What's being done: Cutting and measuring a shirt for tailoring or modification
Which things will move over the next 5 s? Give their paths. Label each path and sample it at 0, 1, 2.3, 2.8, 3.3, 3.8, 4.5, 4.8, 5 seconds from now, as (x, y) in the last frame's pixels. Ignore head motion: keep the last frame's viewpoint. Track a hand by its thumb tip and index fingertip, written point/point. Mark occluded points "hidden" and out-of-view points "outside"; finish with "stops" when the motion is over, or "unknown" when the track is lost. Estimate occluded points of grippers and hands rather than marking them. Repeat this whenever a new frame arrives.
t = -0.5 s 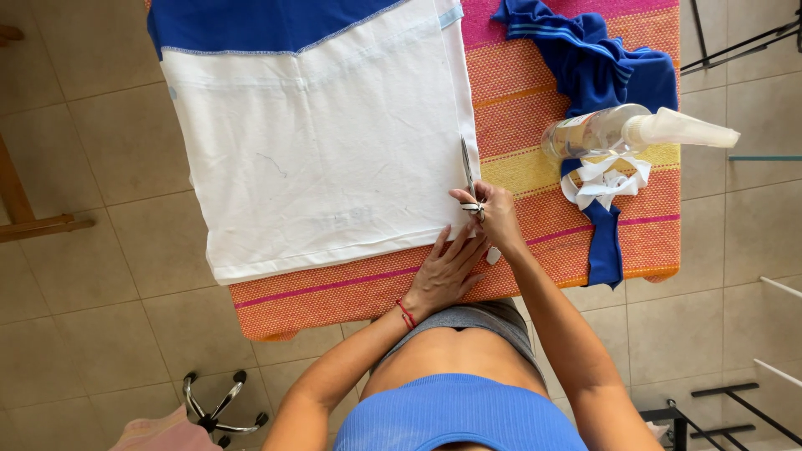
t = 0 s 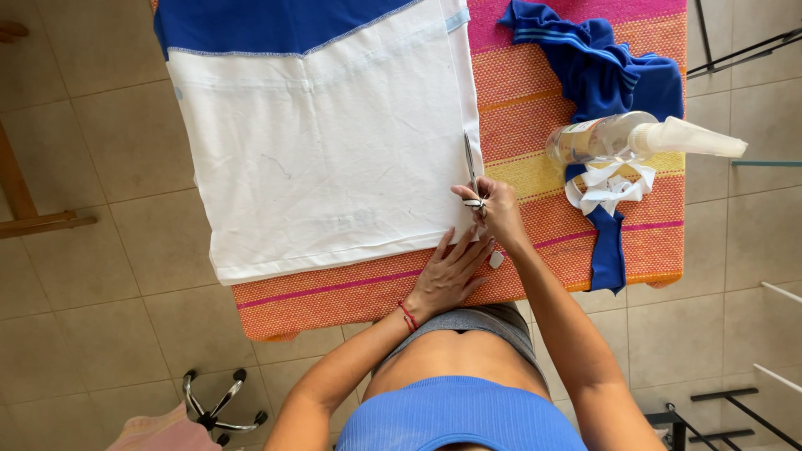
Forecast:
metal tailoring scissors: (474, 182) (469, 155) (468, 140) (465, 128) (464, 116) (462, 100) (459, 82) (460, 74) (459, 73)
left hand: (489, 278)/(495, 243) (489, 277)/(494, 244) (476, 233)/(485, 212) stops
right hand: (453, 191)/(465, 202) (451, 161)/(461, 175) (450, 147)/(459, 159) (447, 137)/(457, 149) (446, 125)/(456, 139) (444, 107)/(455, 125) (440, 90)/(453, 108) (444, 80)/(453, 96) (441, 79)/(453, 96)

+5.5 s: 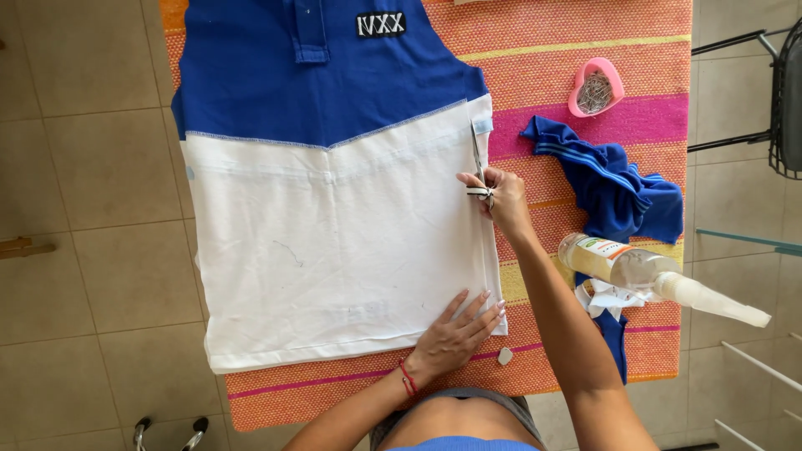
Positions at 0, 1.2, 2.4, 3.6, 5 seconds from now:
metal tailoring scissors: (480, 170) (478, 158) (471, 141) (504, 184) (635, 434)
left hand: (478, 332)/(504, 313) (505, 272)/(512, 233) (499, 271)/(512, 234) (496, 267)/(506, 233) outside
right hand: (465, 175)/(472, 194) (458, 166)/(473, 184) (453, 151)/(469, 168) (501, 217)/(507, 199) outside/(658, 431)

